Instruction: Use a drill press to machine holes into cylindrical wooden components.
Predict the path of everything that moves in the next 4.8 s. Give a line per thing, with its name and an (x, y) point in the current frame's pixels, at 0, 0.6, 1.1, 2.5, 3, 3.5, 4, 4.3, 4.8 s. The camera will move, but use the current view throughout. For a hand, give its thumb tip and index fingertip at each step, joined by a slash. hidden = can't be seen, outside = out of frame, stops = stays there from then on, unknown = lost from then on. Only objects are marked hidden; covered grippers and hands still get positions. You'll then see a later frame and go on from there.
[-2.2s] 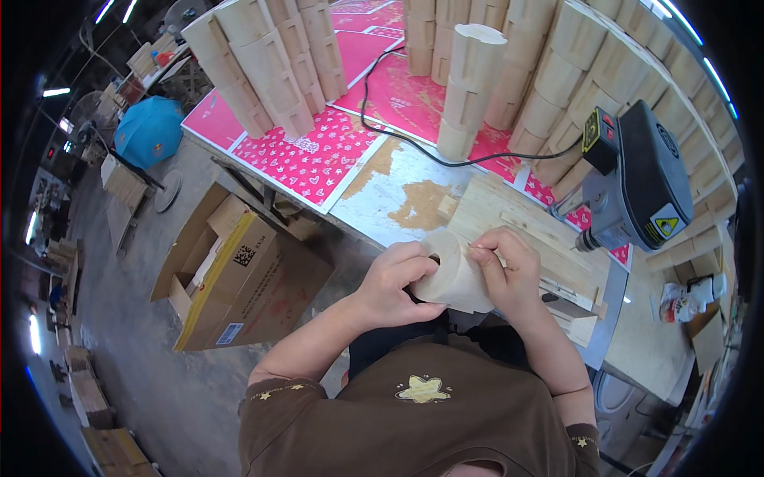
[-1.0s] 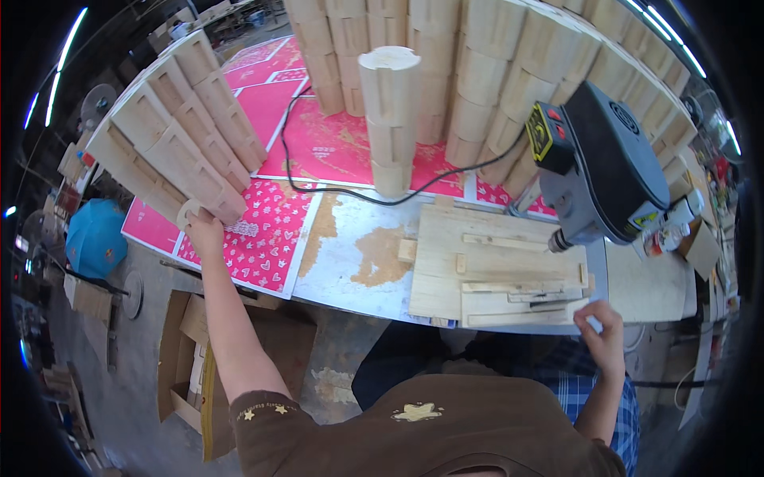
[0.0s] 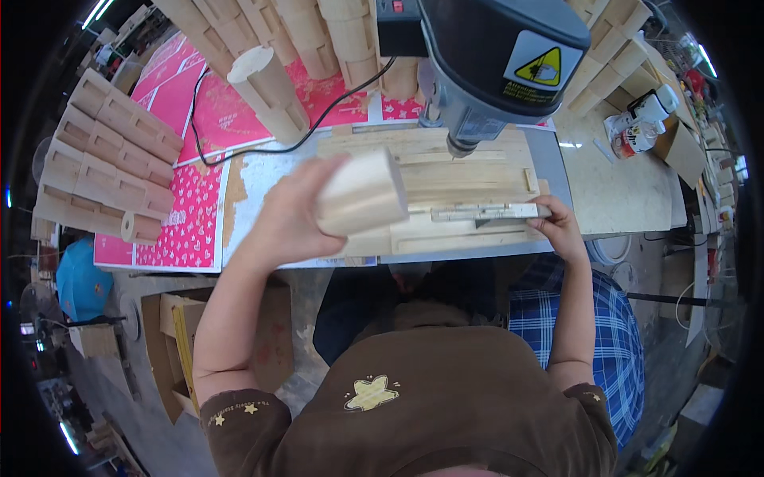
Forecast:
wooden cylinder with slots: (361, 193) (401, 231) (454, 223) (453, 179) (426, 178) (431, 179) (429, 179) (431, 179) (453, 178)
wooden jig with metal guide: (475, 224) (478, 223) (498, 224) (492, 181) (476, 181) (481, 183) (480, 184) (482, 183) (502, 180)
drill press feed lever: hidden hidden hidden hidden hidden (577, 124) (527, 158) (578, 88) (552, 135)
left hand: (340, 224)/(334, 146) (375, 261)/(390, 193) (413, 241)/(408, 205) (432, 229)/(413, 185) (401, 220)/(396, 185) (403, 219)/(400, 185) (401, 219)/(399, 185) (407, 218)/(403, 190) (423, 215)/(419, 185)
right hand: (529, 222)/(529, 205) (519, 218)/(516, 201) (526, 225)/(527, 207) (523, 190)/(526, 172) (572, 95)/(568, 79) (595, 107)/(586, 117) (520, 179)/(516, 156) (586, 78)/(573, 87) (565, 145)/(562, 153)

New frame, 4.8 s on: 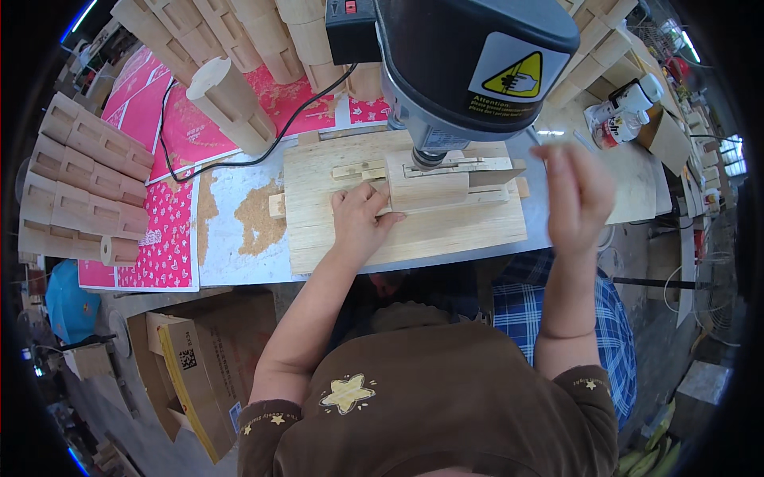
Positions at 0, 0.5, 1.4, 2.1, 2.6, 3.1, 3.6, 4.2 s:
wooden cylinder with slots: (427, 180) (427, 178) (314, 228) (419, 199) (401, 181) (403, 182) (399, 182) (427, 178)
wooden jig with metal guide: (480, 180) (481, 178) (442, 221) (468, 199) (454, 182) (457, 183) (454, 182) (479, 178)
drill press feed lever: (534, 137) (541, 133) hidden hidden hidden (558, 123) (517, 154) (538, 121)
left hand: (399, 219)/(394, 188) (399, 217)/(392, 185) (297, 240)/(292, 240) (400, 242)/(383, 205) (383, 222)/(369, 185) (382, 223)/(367, 190) (381, 221)/(367, 188) (403, 217)/(392, 183)
right hand: (547, 149)/(544, 157) (548, 133)/(544, 127) (488, 215)/(494, 194) (477, 203)/(482, 179) (497, 141)/(515, 105) (570, 107)/(564, 115) (509, 175)/(502, 165) (559, 116)/(547, 116)

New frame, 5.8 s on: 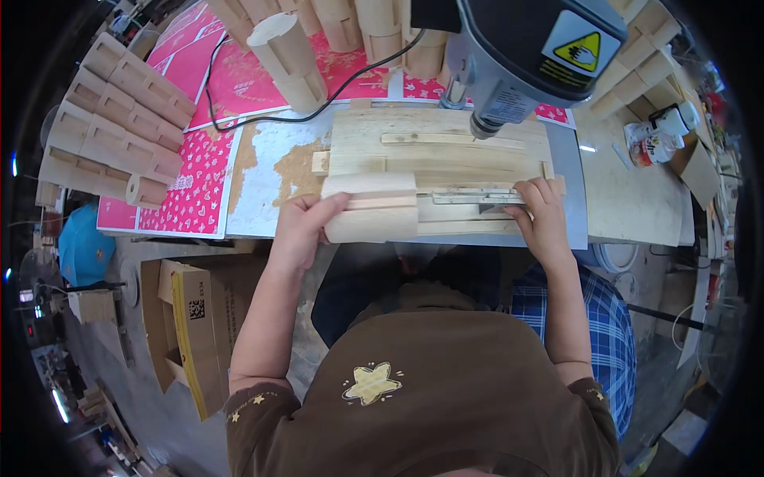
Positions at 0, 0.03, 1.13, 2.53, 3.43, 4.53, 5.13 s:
wooden cylinder with slots: (370, 207) (376, 211) (444, 157) (471, 159) (478, 159) (167, 187) (122, 182)
wooden jig with metal guide: (470, 210) (470, 209) (495, 167) (520, 169) (525, 170) (485, 208) (492, 212)
left hand: (339, 194)/(340, 212) (344, 196)/(344, 214) (419, 196)/(411, 158) (443, 193)/(435, 168) (452, 194)/(442, 166) (178, 194)/(159, 182) (125, 180)/(110, 178)
right hand: (509, 209)/(517, 189) (509, 209)/(516, 189) (585, 99)/(603, 72) (615, 42)/(602, 50) (596, 15)/(589, 3) (542, 222)/(544, 209) (546, 230)/(551, 219)

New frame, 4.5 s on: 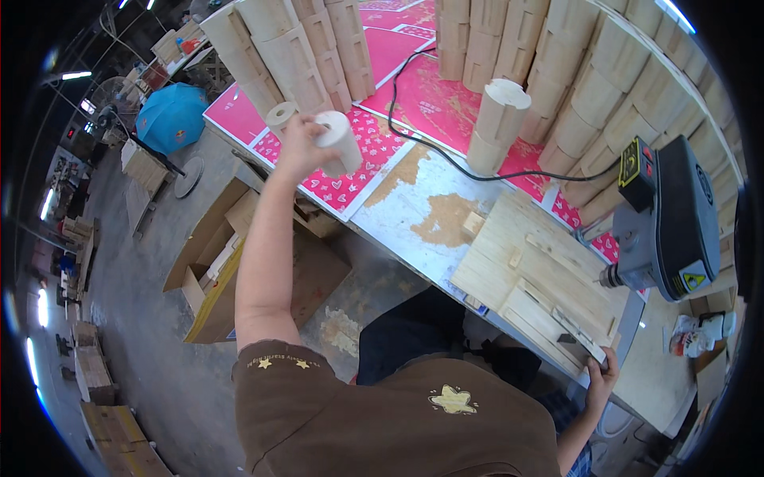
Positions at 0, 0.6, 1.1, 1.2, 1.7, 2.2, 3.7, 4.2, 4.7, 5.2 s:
wooden cylinder with slots: (338, 143) (276, 98) stops
wooden cylinder with slots: (501, 112) (501, 112) (501, 112) (504, 112) (535, 185) (533, 299) (568, 280) (565, 278) (566, 280) (579, 291)
wooden jig with metal guide: (556, 329) (559, 335) (555, 335) (550, 339) (557, 351) (560, 333) (587, 307) (583, 304) (585, 304) (597, 314)
drill press feed lever: hidden hidden hidden hidden hidden hidden hidden (652, 311) (681, 300) (664, 306)
left hand: (336, 155)/(324, 130) (277, 99)/(262, 85) (469, 140)/(443, 100) (498, 139)/(475, 100) (504, 169)/(500, 145) (524, 299)/(526, 273) (524, 294)/(536, 269) (519, 291)/(527, 272) (521, 294)/(533, 270) (535, 302)/(548, 278)
right hand: (589, 361)/(596, 353) (589, 369)/(596, 363) (582, 372)/(590, 362) (580, 376)/(587, 365) (590, 385)/(597, 373) (591, 349)/(595, 340) (721, 251)/(718, 233) (646, 328)/(643, 321) (691, 296)/(685, 294) (673, 313)/(666, 314)

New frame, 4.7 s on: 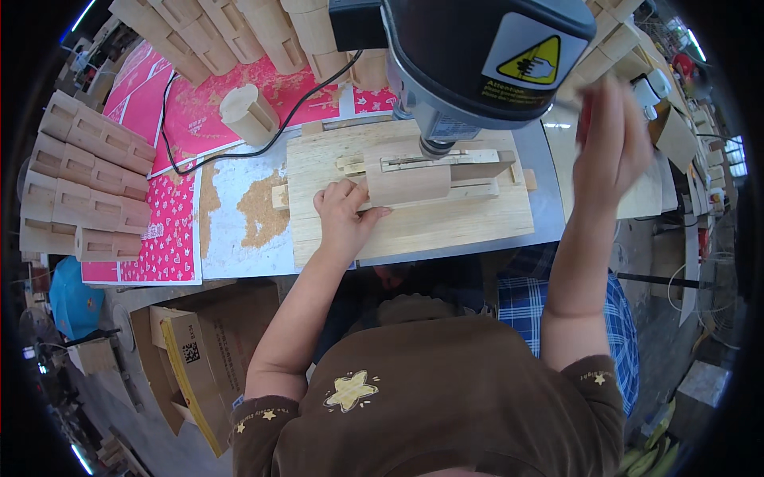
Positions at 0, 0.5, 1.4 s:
wooden cylinder with slots: (408, 174) (434, 172) (437, 166)
wooden jig with metal guide: (463, 173) (486, 172) (489, 171)
drill press feed lever: (571, 100) (547, 123) hidden
left hand: (386, 214)/(377, 185) (407, 209)/(400, 179) (417, 204)/(407, 179)
right hand: (582, 87)/(572, 88) (569, 124)/(559, 130) (553, 26)/(546, 6)

